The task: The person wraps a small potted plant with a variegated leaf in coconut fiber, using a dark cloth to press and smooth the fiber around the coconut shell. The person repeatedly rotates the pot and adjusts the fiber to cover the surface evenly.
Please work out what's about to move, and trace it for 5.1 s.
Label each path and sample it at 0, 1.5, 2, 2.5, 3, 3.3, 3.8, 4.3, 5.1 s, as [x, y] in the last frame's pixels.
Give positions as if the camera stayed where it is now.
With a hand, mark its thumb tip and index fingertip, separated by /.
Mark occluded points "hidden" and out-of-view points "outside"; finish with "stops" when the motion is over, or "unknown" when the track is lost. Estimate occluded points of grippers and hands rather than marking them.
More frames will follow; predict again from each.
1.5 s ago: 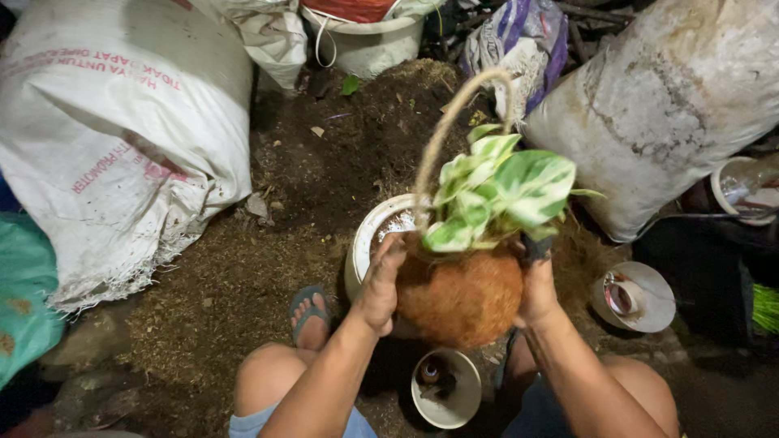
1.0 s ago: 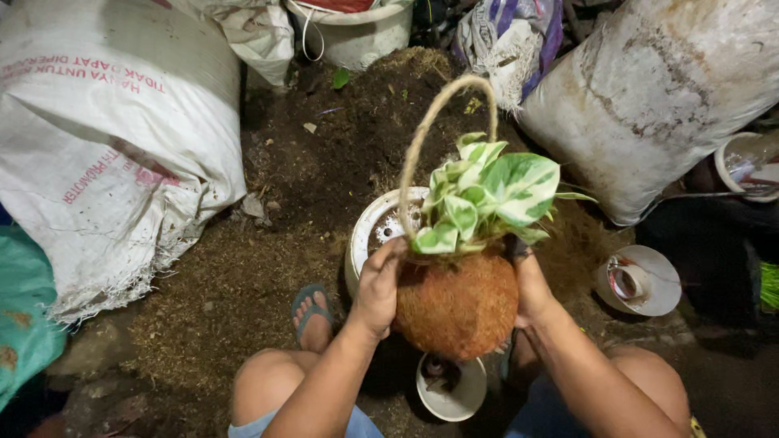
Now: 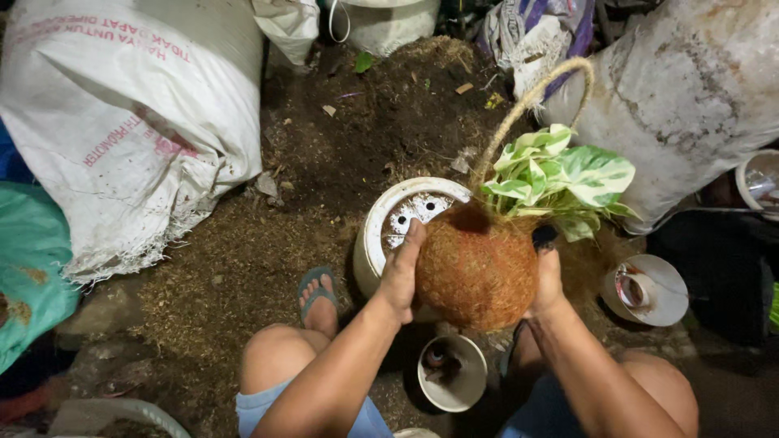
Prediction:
variegated plant in coconut fiber ball with rope loop: [482, 253] [470, 236] [461, 236] [454, 244] [463, 237] [472, 244] [466, 253] [465, 275] [449, 268]
left hand: [411, 223]/[438, 226] [371, 261]/[392, 179] [379, 241]/[388, 182] [351, 214]/[391, 190] [392, 252]/[412, 208] [446, 291]/[411, 190] [452, 296]/[410, 205] [470, 313]/[424, 217] [432, 247]/[435, 243]
right hand: [543, 229]/[498, 224] [543, 240]/[499, 219] [493, 253]/[485, 245] [486, 256]/[489, 251] [518, 230]/[493, 218] [523, 249]/[498, 233] [496, 276]/[493, 245] [476, 280]/[465, 251] [508, 244]/[478, 230]

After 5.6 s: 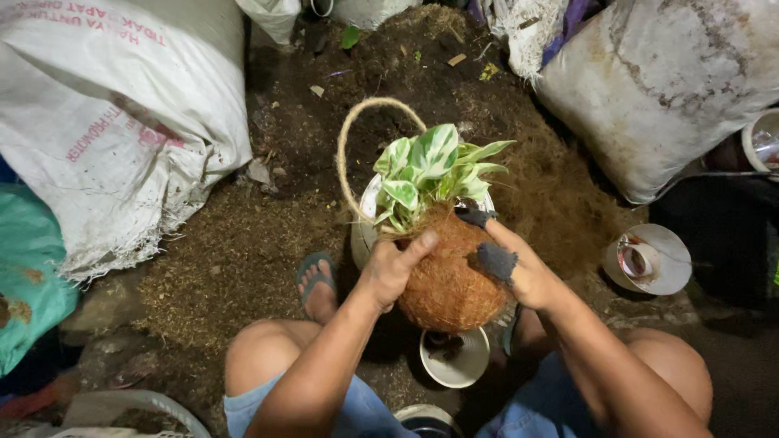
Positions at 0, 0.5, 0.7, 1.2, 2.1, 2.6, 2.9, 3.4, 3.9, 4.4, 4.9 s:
variegated plant in coconut fiber ball with rope loop: [447, 255] [438, 243] [406, 212] [363, 180] [380, 187] [409, 204] [374, 179] [390, 214] [352, 189] [346, 188] [372, 209]
left hand: [431, 242]/[434, 233] [399, 215]/[419, 206] [355, 187]/[405, 178] [306, 174]/[347, 148] [323, 186]/[358, 165] [359, 196]/[372, 171] [320, 180]/[356, 156] [321, 195]/[373, 174] [292, 200]/[325, 164] [300, 200]/[337, 168] [314, 209]/[356, 179]
right hand: [484, 254]/[463, 222] [552, 203]/[479, 186] [480, 221]/[452, 216] [441, 289]/[441, 280] [411, 280]/[394, 268] [466, 116]/[461, 116] [409, 298]/[393, 283] [424, 149]/[425, 143] [502, 263]/[497, 253] [377, 313]/[372, 300] [390, 172]/[380, 166]

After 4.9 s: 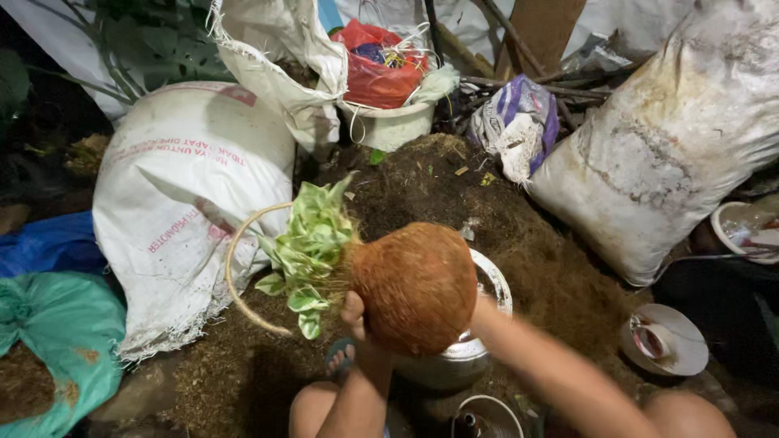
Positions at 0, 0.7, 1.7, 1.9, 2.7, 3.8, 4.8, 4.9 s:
variegated plant in coconut fiber ball with rope loop: [403, 282] [426, 310] [437, 288] [436, 289] [413, 276] [410, 278] [425, 276] [414, 274]
left hand: [357, 280]/[390, 258] [378, 295]/[387, 277] [397, 281]/[409, 260] [390, 279]/[407, 257] [366, 272]/[391, 251] [370, 266]/[393, 248] [382, 269]/[407, 247] [376, 272]/[408, 254]
right hand: [416, 254]/[408, 250] [438, 236]/[421, 234] [500, 224]/[494, 224] [480, 238]/[467, 231] [415, 321]/[413, 289] [508, 294]/[490, 281] [435, 324]/[434, 300] [444, 374]/[439, 364]

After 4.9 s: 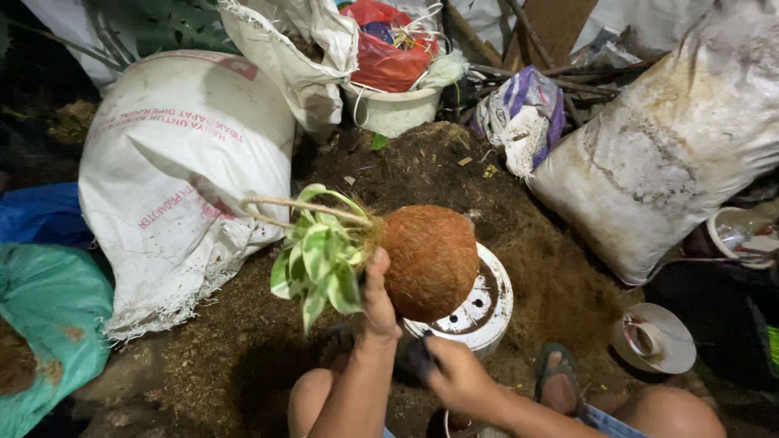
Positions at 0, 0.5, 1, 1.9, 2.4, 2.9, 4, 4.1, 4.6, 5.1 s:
variegated plant in coconut fiber ball with rope loop: [409, 260] [428, 280] [428, 274] [424, 276] [438, 306] [418, 280] [418, 282] [416, 278] [332, 250] [287, 250]
left hand: [371, 257]/[404, 240] [378, 275]/[389, 256] [375, 258]/[398, 240] [366, 268]/[395, 251] [384, 282]/[419, 271] [354, 261]/[396, 238] [359, 262]/[406, 241] [359, 262]/[404, 239] [275, 263]/[310, 219] [228, 273]/[258, 227]
right hand: [435, 360]/[430, 350] [449, 246]/[442, 242] [524, 295]/[501, 276] [476, 408]/[464, 376] [443, 276]/[434, 275] [471, 335]/[457, 337] [501, 293]/[490, 293] [479, 300]/[473, 309] [463, 357]/[461, 349] [497, 368]/[486, 342]

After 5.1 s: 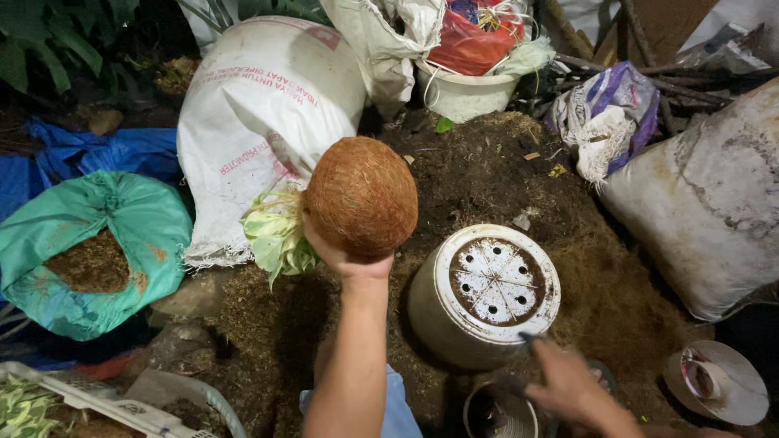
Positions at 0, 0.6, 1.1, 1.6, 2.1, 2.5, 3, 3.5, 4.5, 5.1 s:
variegated plant in coconut fiber ball with rope loop: [355, 204] [390, 212] [400, 207] [426, 220] [474, 258] [496, 248] [504, 263] [485, 235] [497, 251] [480, 234]
left hand: [302, 215]/[333, 178] [337, 209]/[374, 177] [348, 212]/[380, 184] [382, 218]/[398, 196] [430, 238]/[460, 226] [446, 239]/[478, 231] [464, 228]/[484, 232] [441, 217]/[470, 209] [462, 225]/[483, 218] [430, 222]/[463, 206]
right hand: [539, 366]/[531, 338] [551, 253]/[540, 237] [459, 287]/[452, 275] [537, 294]/[537, 280] [529, 198]/[521, 191] [571, 195]/[563, 192] [555, 209]/[548, 205] [510, 333]/[504, 323] [581, 270]/[573, 262] [544, 327]/[537, 314]

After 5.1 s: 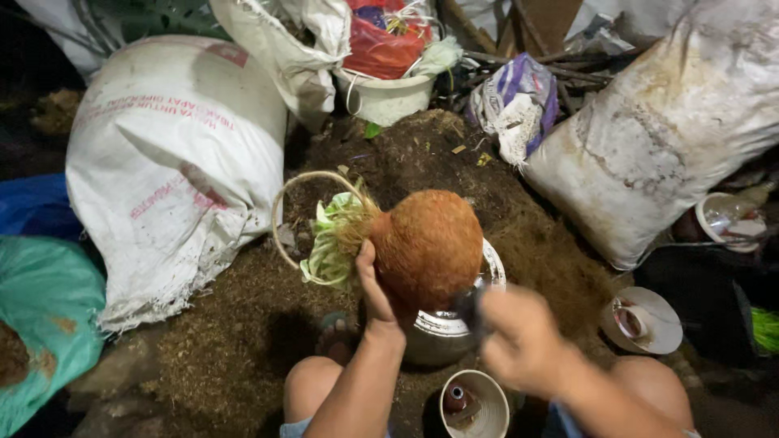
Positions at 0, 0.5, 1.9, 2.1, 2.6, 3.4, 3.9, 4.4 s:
variegated plant in coconut fiber ball with rope loop: [417, 247] [430, 257] [481, 267] [479, 271] [476, 276] stops
left hand: [366, 243]/[397, 221] [379, 248]/[418, 231] [424, 257]/[439, 227] [428, 255]/[439, 229] [462, 280]/[447, 250] [463, 283]/[447, 241] [470, 310]/[439, 246] [465, 311]/[436, 239]
right hand: [488, 328]/[480, 317] [448, 310]/[435, 290] [543, 255]/[506, 245] [529, 259]/[499, 250] [529, 259]/[497, 253] [510, 283]/[493, 266] [518, 282]/[493, 273] [505, 301]/[498, 283]

